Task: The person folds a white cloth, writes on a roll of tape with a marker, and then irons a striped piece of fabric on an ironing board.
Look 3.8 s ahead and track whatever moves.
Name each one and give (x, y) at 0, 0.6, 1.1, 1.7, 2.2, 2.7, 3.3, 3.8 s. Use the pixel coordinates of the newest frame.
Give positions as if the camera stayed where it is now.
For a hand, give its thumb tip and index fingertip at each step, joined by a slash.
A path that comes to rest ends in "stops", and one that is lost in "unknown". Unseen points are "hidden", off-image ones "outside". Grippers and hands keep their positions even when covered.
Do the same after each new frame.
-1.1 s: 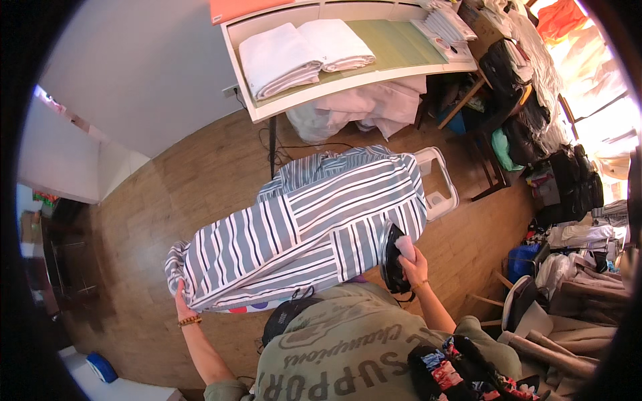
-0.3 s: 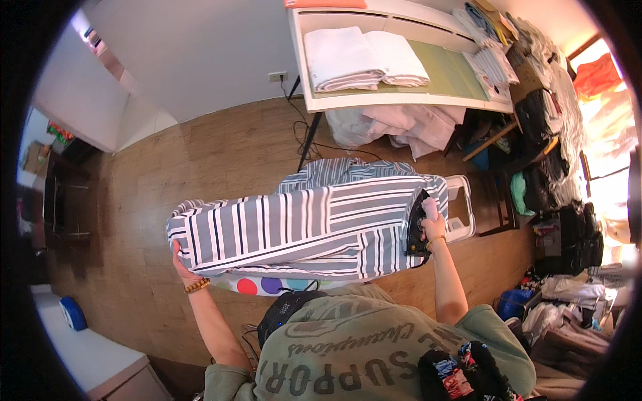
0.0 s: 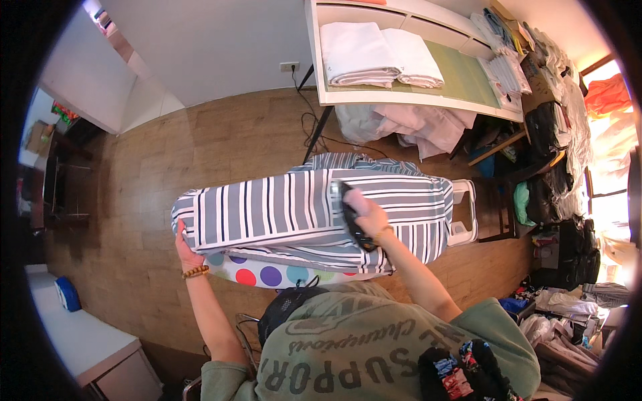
black iron with pink handle: (353, 213) (430, 206) (317, 204) (240, 225) (354, 195) (216, 238) (419, 211) (291, 245)
grey and white striped fabric: (313, 219) (326, 216) (298, 222) (297, 210) (294, 220) (295, 217) (310, 224) (294, 222)
left hand: (180, 220)/(194, 208) (199, 223)/(208, 217) (194, 230)/(202, 216) (205, 241)/(209, 233) (200, 243)/(204, 234) (198, 254)/(203, 245) (207, 260)/(211, 253) (208, 268)/(209, 258)
right hand: (361, 215)/(360, 200) (434, 204)/(433, 198) (325, 208)/(314, 196) (252, 226)/(241, 215) (366, 198)/(355, 184) (224, 240)/(216, 233) (423, 213)/(423, 202) (309, 247)/(292, 238)

